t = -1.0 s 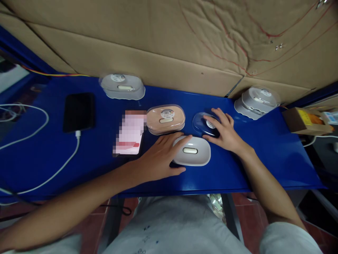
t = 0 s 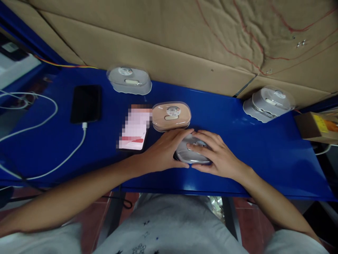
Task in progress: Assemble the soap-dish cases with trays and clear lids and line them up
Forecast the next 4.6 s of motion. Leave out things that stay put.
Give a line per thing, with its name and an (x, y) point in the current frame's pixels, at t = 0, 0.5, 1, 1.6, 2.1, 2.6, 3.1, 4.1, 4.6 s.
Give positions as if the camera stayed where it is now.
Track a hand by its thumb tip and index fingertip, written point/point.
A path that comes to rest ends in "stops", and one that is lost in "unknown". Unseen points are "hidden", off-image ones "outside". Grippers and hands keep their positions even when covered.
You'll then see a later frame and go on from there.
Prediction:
light grey soap dish with cream insert: (192, 152) (203, 143) (212, 124) (207, 98) stops
clear lid with round sticker: (194, 147) (205, 140) (213, 120) (208, 94) stops
peach soap dish with clear lid: (171, 116) (171, 116) (171, 117) (172, 90) stops
grey slotted soap dish case: (130, 82) (130, 82) (130, 82) (130, 82) (130, 82) (133, 84) (163, 113) (184, 145) (185, 147)
clear lid with round sticker: (128, 76) (128, 76) (128, 76) (128, 76) (128, 76) (130, 78) (160, 109) (185, 139) (185, 141)
cream oval tray: (132, 83) (132, 83) (132, 83) (132, 83) hidden hidden hidden (184, 143) (184, 145)
left hand: (188, 168)/(196, 128) (188, 153)/(195, 131) (176, 135)/(170, 139) (178, 132)/(176, 119) (153, 103)/(153, 91) (139, 96)/(131, 68) (161, 130)/(161, 93) (179, 163)/(192, 123) (180, 166)/(191, 127)
right hand: (194, 166)/(187, 147) (206, 156)/(200, 138) (209, 146)/(209, 145) (201, 141)/(199, 125) (200, 143)/(196, 127) (200, 143)/(196, 127) (196, 152)/(200, 122) (197, 156)/(196, 129) (195, 163)/(194, 131)

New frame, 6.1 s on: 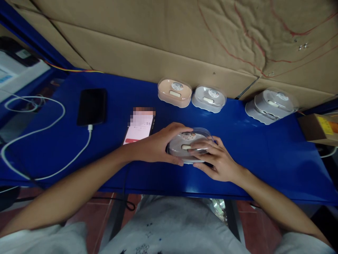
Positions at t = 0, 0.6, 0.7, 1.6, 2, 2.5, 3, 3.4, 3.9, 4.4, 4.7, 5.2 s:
grey slotted soap dish case: (187, 148) (188, 148) (188, 147) (183, 124) (183, 128) (187, 139) (188, 137) (190, 137) (186, 137) (191, 137) (190, 134) (195, 151)
clear lid with round sticker: (190, 140) (191, 142) (191, 143) (183, 118) (182, 120) (178, 118) (180, 115) (175, 115) stops
cream oval tray: (187, 147) (188, 148) (188, 147) (188, 162) (188, 162) (188, 162) (188, 162) (188, 162) (197, 174) (190, 177) (195, 174) (195, 174)
left hand: (185, 167)/(195, 131) (185, 165)/(196, 134) (184, 164)/(196, 134) (183, 137)/(183, 109) (184, 137)/(180, 112) (181, 135)/(176, 111) (173, 127)/(183, 121) (183, 147)/(187, 145) (188, 189)/(182, 186) (189, 162)/(194, 149) (188, 186)/(202, 161) (187, 173)/(206, 167)
right hand: (194, 165)/(188, 155) (194, 162)/(189, 147) (191, 165)/(189, 146) (199, 146)/(202, 125) (199, 146)/(197, 132) (202, 153)/(199, 147) (204, 149)/(198, 144) (205, 148)/(199, 143) (202, 147)/(200, 143) (202, 170)/(204, 166) (199, 154)/(194, 145) (205, 167)/(201, 161)

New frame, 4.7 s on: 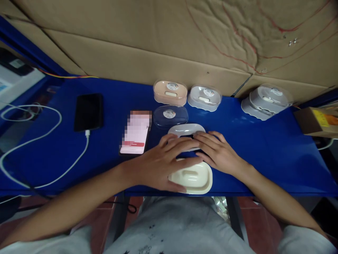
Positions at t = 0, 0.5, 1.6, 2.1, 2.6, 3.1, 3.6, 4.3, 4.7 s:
grey slotted soap dish case: (187, 134) (193, 150) (185, 155) (186, 165) (192, 155) (190, 152) (186, 142) (170, 115) (170, 114)
clear lid with round sticker: (171, 116) (171, 116) (172, 116) (177, 132) (192, 151) (190, 148) (186, 138) (170, 111) (170, 110)
cream oval tray: (191, 176) (191, 176) (187, 154) (188, 164) hidden hidden hidden (171, 115) (171, 114)
left hand: (188, 186)/(200, 160) (186, 173)/(204, 166) (175, 135)/(180, 122) (178, 144)/(179, 119) (191, 168)/(195, 142) (188, 163)/(192, 140) (183, 152)/(190, 132) (173, 132)/(177, 121) (176, 135)/(179, 130)
right hand: (198, 154)/(192, 145) (203, 166)/(200, 160) (198, 169)/(192, 167) (195, 181)/(193, 177) (197, 183)/(197, 167) (197, 163)/(191, 152) (197, 155)/(189, 142) (229, 119)/(234, 104) (263, 106)/(298, 91)

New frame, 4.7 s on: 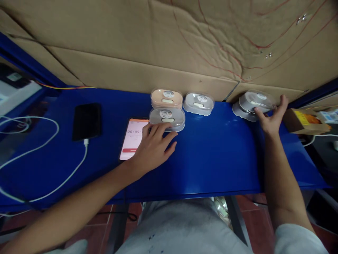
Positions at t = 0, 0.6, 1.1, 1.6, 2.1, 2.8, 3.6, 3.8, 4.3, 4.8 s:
grey slotted soap dish case: (257, 104) (259, 103) (221, 113) (200, 142) (194, 149) (191, 148) (192, 142) (200, 155) (204, 170) (200, 161)
clear lid with round sticker: (260, 99) (262, 98) (222, 108) (199, 138) (204, 127) (203, 123) stops
cream oval tray: hidden hidden (228, 137) (228, 137) (228, 137) (230, 144) (206, 174) (208, 178) (208, 178) (199, 160)
left hand: (173, 139)/(176, 134) (175, 141)/(177, 138) (180, 150)/(186, 143) (191, 174)/(191, 135) (186, 168)/(189, 136) (180, 163)/(187, 153) (183, 158)/(185, 147) (190, 176)/(192, 158) (193, 195)/(196, 170) (185, 181)/(198, 160)
right hand: (251, 108)/(280, 95) (255, 108)/(277, 97) (224, 123)/(236, 103) (204, 157)/(208, 130) (210, 141)/(215, 122) (226, 146)/(224, 135) (206, 180)/(203, 165) (219, 171)/(219, 159) (225, 191)/(205, 157) (212, 177)/(199, 153)

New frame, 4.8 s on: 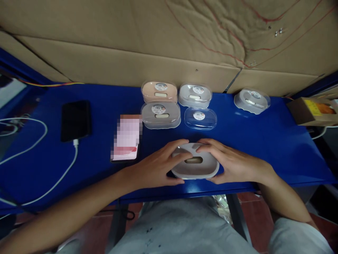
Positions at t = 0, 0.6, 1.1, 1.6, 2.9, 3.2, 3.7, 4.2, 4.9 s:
grey slotted soap dish case: (194, 162) (188, 153) (186, 140) (186, 147) (178, 149) (180, 148) (185, 141) (182, 147) (183, 146)
clear lid with round sticker: (200, 118) (200, 118) (200, 118) (200, 118) (200, 118) (200, 118) (197, 117) (202, 120) (185, 137)
cream oval tray: (194, 160) (189, 155) (185, 151) (184, 147) (179, 145) (179, 145) (182, 140) (181, 147) (180, 144)
left hand: (181, 181)/(194, 159) (174, 162)/(180, 142) (181, 153)/(176, 134) (175, 133)/(183, 139) (166, 128)/(182, 135) (176, 143)/(182, 136) (162, 146)/(179, 148) (159, 151)/(176, 151) (171, 143)/(174, 126)
right hand: (210, 176)/(195, 152) (201, 162)/(197, 148) (197, 155)/(200, 124) (195, 166)/(189, 137) (194, 161)/(182, 144) (192, 167)/(181, 146) (200, 140)/(200, 116) (206, 131)/(208, 114) (202, 151)/(193, 130)

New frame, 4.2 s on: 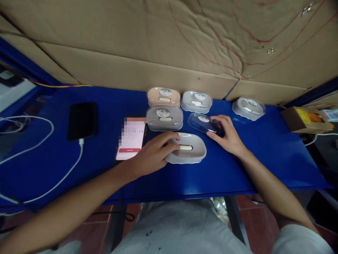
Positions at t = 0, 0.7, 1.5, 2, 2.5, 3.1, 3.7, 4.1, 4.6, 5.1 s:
grey slotted soap dish case: (185, 148) (186, 147) (189, 155) (190, 159) (191, 157) (189, 165) (187, 161) (188, 152) (190, 159) (191, 161)
clear lid with round sticker: (204, 124) (189, 139) (189, 145) (190, 148) (194, 146) (190, 139) (193, 140) (191, 146) (193, 148) (194, 152)
cream oval tray: (185, 147) (187, 144) (190, 153) hidden hidden (183, 166) hidden hidden hidden hidden
left hand: (163, 152)/(179, 152) (175, 144)/(180, 128) (175, 149)/(183, 136) (179, 160)/(182, 140) (180, 155)/(182, 132) (178, 150)/(178, 150) (177, 153)/(184, 152) (181, 153)/(184, 136) (181, 156)/(187, 136) (181, 159)/(194, 152)
right hand: (208, 134)/(210, 118) (205, 153)/(196, 132) (211, 160)/(196, 137) (213, 158)/(194, 141) (209, 156)/(192, 140) (201, 154)/(192, 134) (205, 151)/(194, 134) (203, 161)/(189, 140) (205, 165)/(189, 141) (202, 172)/(190, 142)

